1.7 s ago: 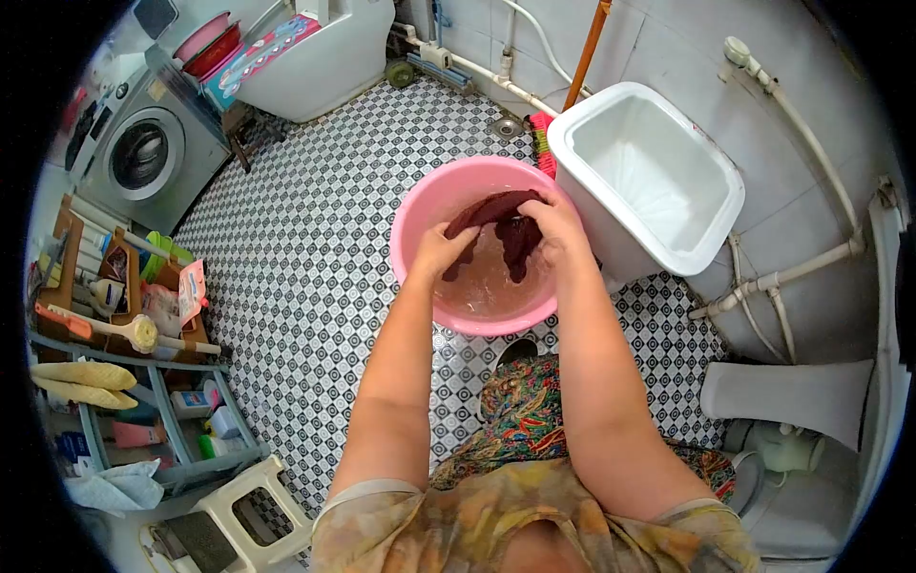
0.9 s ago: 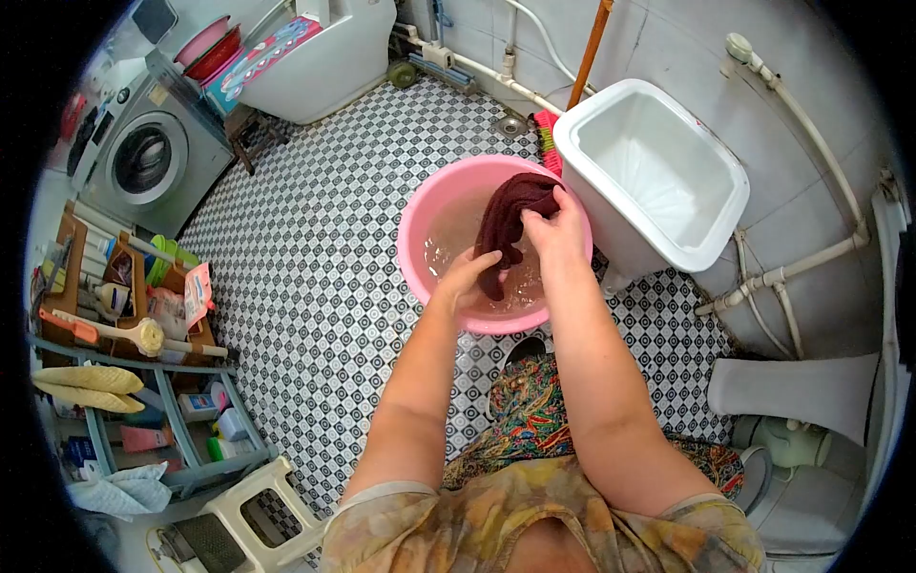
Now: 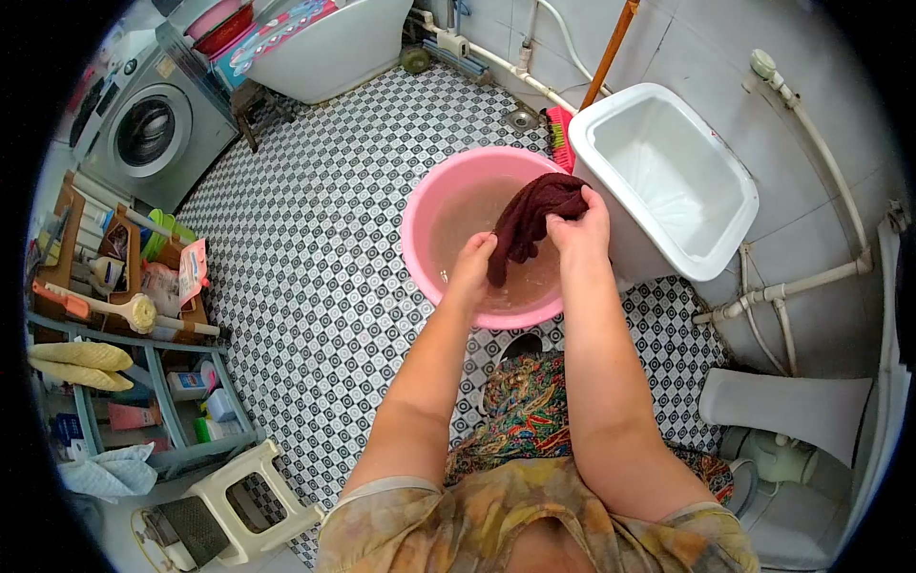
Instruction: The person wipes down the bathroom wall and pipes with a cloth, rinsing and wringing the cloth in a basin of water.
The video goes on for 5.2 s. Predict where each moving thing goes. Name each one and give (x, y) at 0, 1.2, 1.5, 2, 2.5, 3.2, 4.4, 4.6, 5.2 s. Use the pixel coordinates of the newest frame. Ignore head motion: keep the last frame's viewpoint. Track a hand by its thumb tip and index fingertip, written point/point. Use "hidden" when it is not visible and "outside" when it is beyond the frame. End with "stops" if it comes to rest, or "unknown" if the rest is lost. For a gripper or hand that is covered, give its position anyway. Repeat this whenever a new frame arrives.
dark maroon cloth: (530, 215) (524, 231) (520, 218) (531, 206) (506, 208) (489, 212) (501, 246) (511, 238) (510, 247)
left hand: (491, 236)/(498, 233) (487, 254)/(485, 261) (490, 238)/(501, 249) (487, 225)/(527, 228) (467, 199)/(505, 187) (482, 203)/(501, 204) (511, 272)/(504, 240) (508, 275)/(501, 243) (513, 230)/(530, 252)
right hand: (584, 189)/(576, 181) (561, 197)/(556, 192) (563, 186)/(553, 180) (556, 191)/(557, 175) (524, 208)/(526, 190) (507, 250)/(497, 239) (496, 225)/(511, 212) (507, 233)/(526, 219) (528, 202)/(533, 190)

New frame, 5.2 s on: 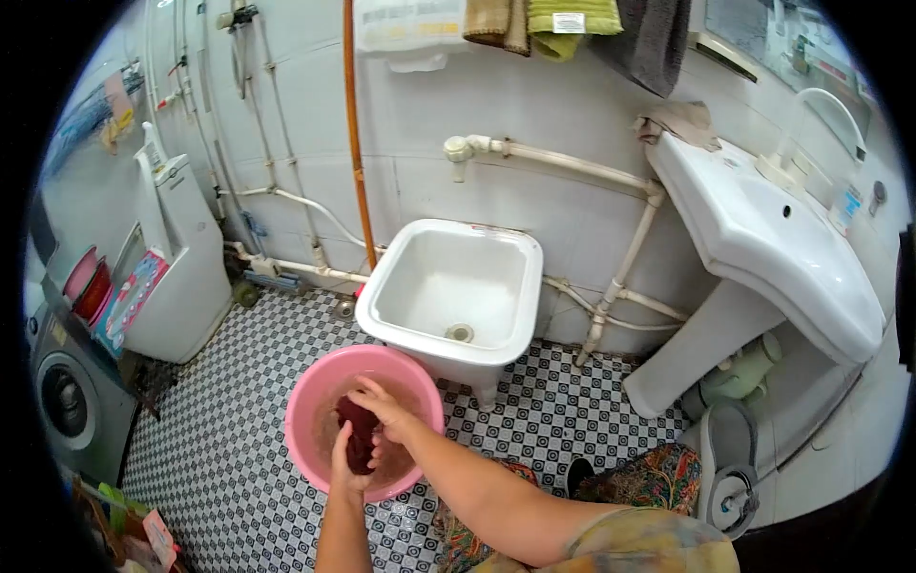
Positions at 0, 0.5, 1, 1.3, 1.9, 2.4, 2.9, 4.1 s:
dark maroon cloth: (358, 433) (368, 433) (381, 427) (389, 419) (347, 424) (441, 370) (575, 399) (562, 394)
left hand: (349, 421)/(372, 429) (374, 429)/(381, 433) (398, 439)/(369, 426) (404, 436)/(375, 420) (361, 424)/(338, 404) (443, 399)/(416, 352) (575, 395)/(564, 369) (553, 365)/(561, 361)
right hand: (350, 395)/(355, 380) (351, 394)/(348, 391) (372, 391)/(377, 395) (376, 387)/(382, 391) (350, 388)/(356, 382) (450, 350)/(432, 342) (596, 389)/(587, 360) (610, 402)/(608, 388)

